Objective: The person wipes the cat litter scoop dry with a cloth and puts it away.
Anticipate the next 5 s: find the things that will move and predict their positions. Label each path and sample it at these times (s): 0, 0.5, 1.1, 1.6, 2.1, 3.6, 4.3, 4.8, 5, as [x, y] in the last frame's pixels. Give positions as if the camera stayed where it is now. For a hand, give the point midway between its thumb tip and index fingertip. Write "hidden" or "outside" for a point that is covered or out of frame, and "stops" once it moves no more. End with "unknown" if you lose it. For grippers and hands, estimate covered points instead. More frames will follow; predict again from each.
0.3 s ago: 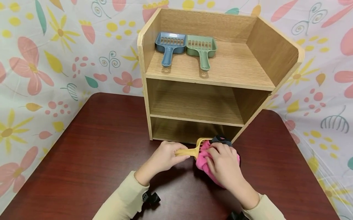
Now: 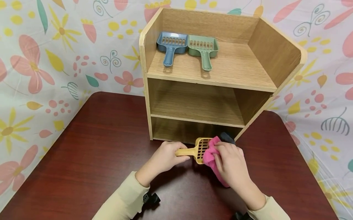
yellow litter scoop: [201, 151] [194, 157] [201, 156] [201, 155] [201, 155] [210, 156] [205, 148] [225, 127] [234, 112]
pink and black cloth: [217, 156] [211, 161] [219, 158] [217, 157] [219, 157] hidden [249, 155] [258, 155] [261, 156]
left hand: [194, 155] [195, 159] [194, 157] [194, 156] [195, 156] [198, 155] [189, 150] [199, 131] [208, 119]
right hand: [221, 150] [209, 157] [215, 156] stops

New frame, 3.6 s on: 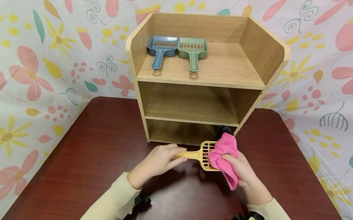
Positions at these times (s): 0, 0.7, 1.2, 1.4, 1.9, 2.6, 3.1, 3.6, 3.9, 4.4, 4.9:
yellow litter scoop: [204, 155] [196, 148] [210, 126] [218, 111] [223, 81] [225, 74] [229, 67] [228, 58] [226, 54] stops
pink and black cloth: hidden [243, 154] [252, 154] [256, 154] [255, 154] [257, 153] [256, 154] [258, 153] [256, 153] [254, 158] [250, 165]
left hand: [192, 155] [181, 150] [186, 131] [193, 118] [209, 94] [233, 98] [243, 91] [242, 80] [239, 75] [233, 93] [182, 135]

